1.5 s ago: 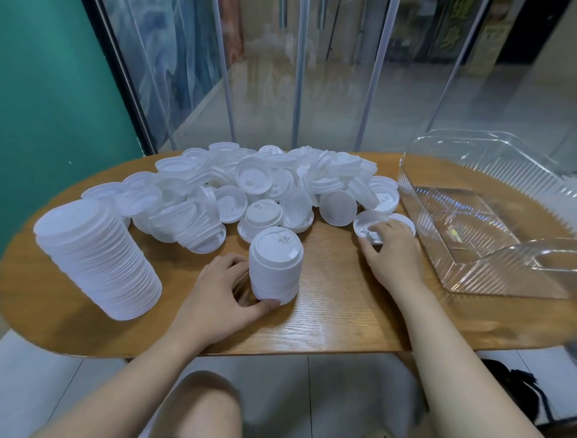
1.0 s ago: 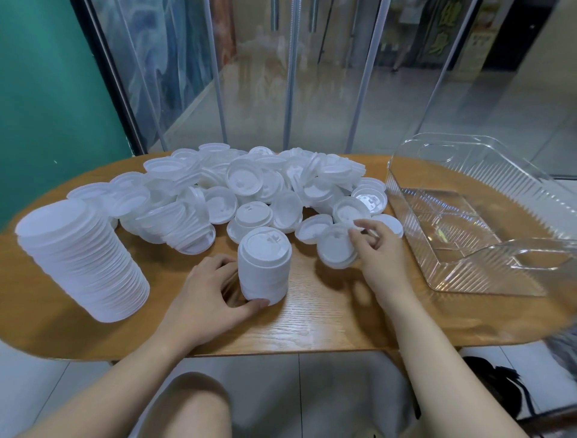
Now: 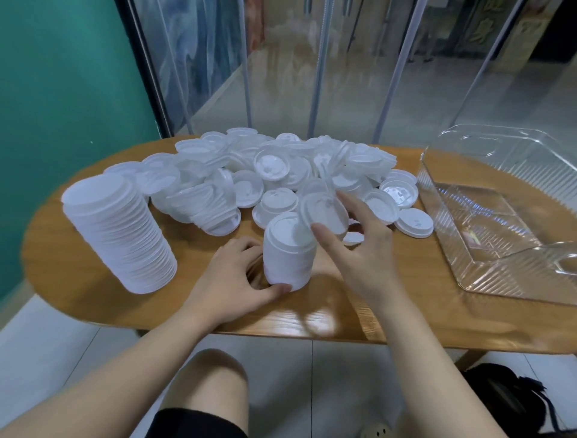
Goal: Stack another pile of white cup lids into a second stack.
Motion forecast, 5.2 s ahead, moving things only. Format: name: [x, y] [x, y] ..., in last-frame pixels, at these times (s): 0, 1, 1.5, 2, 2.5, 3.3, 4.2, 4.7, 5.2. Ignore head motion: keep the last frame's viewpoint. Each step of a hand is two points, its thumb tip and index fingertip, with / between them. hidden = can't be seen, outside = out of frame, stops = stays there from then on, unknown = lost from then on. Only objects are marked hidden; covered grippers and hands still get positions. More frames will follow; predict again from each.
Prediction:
white plastic cup lid: [324, 212] [293, 230] [293, 230] [293, 230] [293, 230] hidden hidden hidden hidden
white plastic cup lid: [352, 235] [352, 235] [345, 229] [345, 242] [340, 243] [293, 226] [294, 227] [288, 230] [288, 230]
white plastic cup lid: [311, 190] [311, 190] [311, 190] [311, 190] [311, 190] [311, 190] [311, 190] [313, 197] [341, 202]
left hand: [290, 285]/[278, 258] [291, 285]/[277, 257] [291, 285]/[278, 257] [291, 285]/[277, 258] [292, 285]/[278, 256] [291, 284]/[280, 251] [293, 284]/[278, 251] [293, 284]/[279, 244] [294, 285]/[282, 243]
right hand: [314, 226]/[333, 193] [323, 229]/[333, 200] [345, 247]/[343, 240] [363, 232]/[362, 228] [332, 249]/[353, 230] [280, 244]/[304, 212] [284, 236]/[309, 206] [316, 202]/[323, 206] [357, 210]/[358, 208]

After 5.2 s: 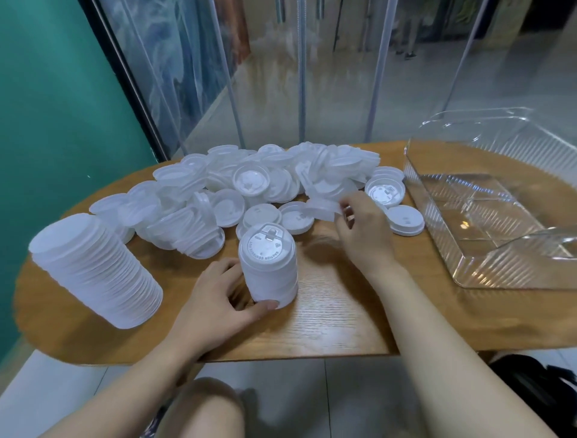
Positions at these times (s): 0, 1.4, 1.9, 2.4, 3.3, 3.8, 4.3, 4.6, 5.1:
white plastic cup lid: [323, 210] [275, 236] [272, 241] [270, 241] [270, 241] [270, 241] [270, 241] [270, 241] hidden
white plastic cup lid: [296, 217] [296, 217] [296, 217] [294, 217] [335, 222] [357, 240] [343, 234] [294, 223] [266, 238]
white plastic cup lid: hidden hidden hidden hidden [312, 236] [303, 252] stops
right hand: [339, 215]/[340, 214] [269, 255]/[281, 212] [267, 263]/[276, 217] [315, 232]/[308, 216] [322, 238]/[336, 234] [346, 237]/[360, 226] [330, 246]/[348, 223] [288, 248]/[302, 209] [260, 266]/[273, 218]

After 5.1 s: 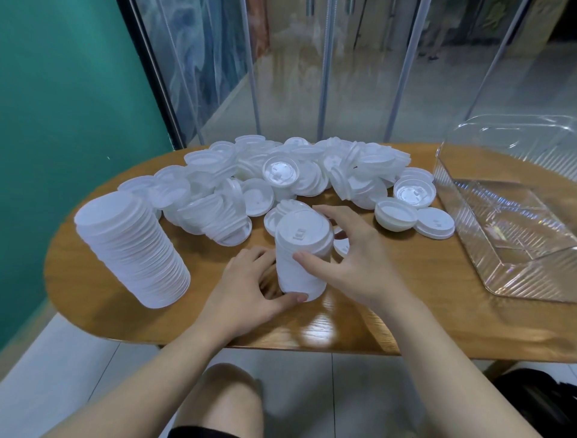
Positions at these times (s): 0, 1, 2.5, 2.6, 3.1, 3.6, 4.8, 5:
white plastic cup lid: [342, 244] [355, 237] [334, 195] [319, 204] [305, 227] stops
white plastic cup lid: [396, 214] [396, 214] [396, 214] [396, 214] [396, 214] [389, 213] [368, 226] [370, 231]
right hand: [296, 256]/[310, 210] [354, 261]/[350, 236] [322, 205]/[339, 173] [304, 218]/[322, 183] [293, 246]/[303, 204] [364, 229]/[372, 209] [375, 222]/[381, 212] [381, 224]/[386, 214]

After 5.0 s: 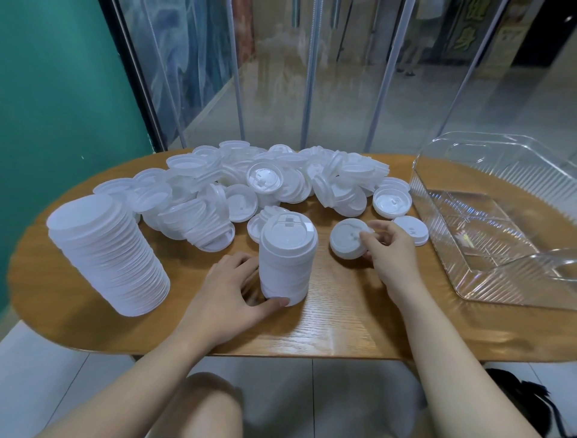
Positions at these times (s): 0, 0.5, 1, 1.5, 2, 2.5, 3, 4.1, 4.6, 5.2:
white plastic cup lid: [351, 238] [344, 241] [336, 210] [298, 220] [290, 230] [289, 231] [289, 231] [289, 231] [289, 231] hidden
white plastic cup lid: hidden hidden hidden [337, 241] [337, 241] [351, 235] [357, 231] [342, 257] [344, 251] [297, 219]
right hand: [361, 232]/[366, 222] [330, 259]/[349, 221] [322, 225]/[349, 191] [286, 245]/[308, 202] [276, 256]/[297, 209] [350, 259]/[350, 236] [360, 249]/[355, 243] [330, 270]/[348, 235] [331, 264]/[344, 235] [278, 241]/[295, 200]

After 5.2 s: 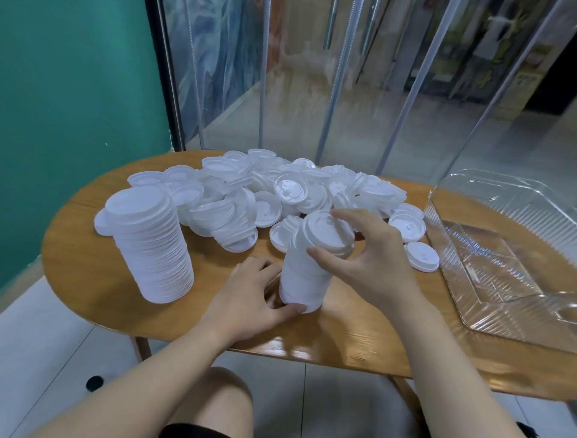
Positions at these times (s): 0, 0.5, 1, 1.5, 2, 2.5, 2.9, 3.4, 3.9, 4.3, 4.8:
white plastic cup lid: [422, 256] [422, 256] [422, 256] [422, 256] [420, 256] [408, 259] [405, 241] [336, 220] [321, 236] stops
right hand: [311, 251]/[328, 215] [304, 261]/[316, 223] [298, 262]/[314, 205] [381, 272]/[396, 244] [405, 261]/[419, 244] [393, 262]/[414, 244] [389, 245]/[412, 225] [317, 246]/[337, 200] [304, 257]/[318, 209] [354, 225]/[360, 200] [396, 245]/[392, 235]

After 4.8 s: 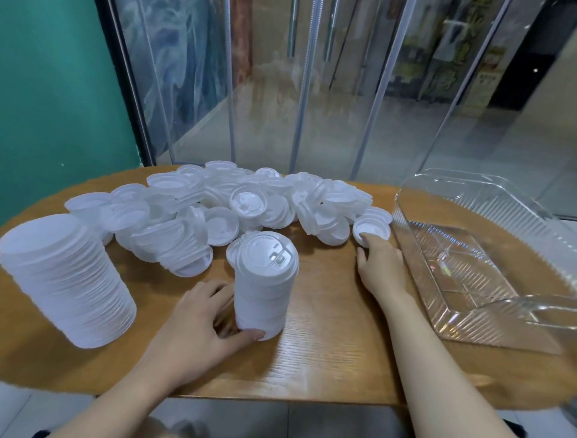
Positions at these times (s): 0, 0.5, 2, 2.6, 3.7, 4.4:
white plastic cup lid: [371, 230] [358, 249] [273, 248] [268, 247] stops
white plastic cup lid: hidden hidden [359, 265] [359, 265] [337, 284] [324, 277]
right hand: [364, 253]/[360, 242] [351, 257]/[353, 252] [254, 269]/[276, 228] [275, 256]/[290, 221] [338, 270]/[340, 260] [326, 285]/[322, 286]

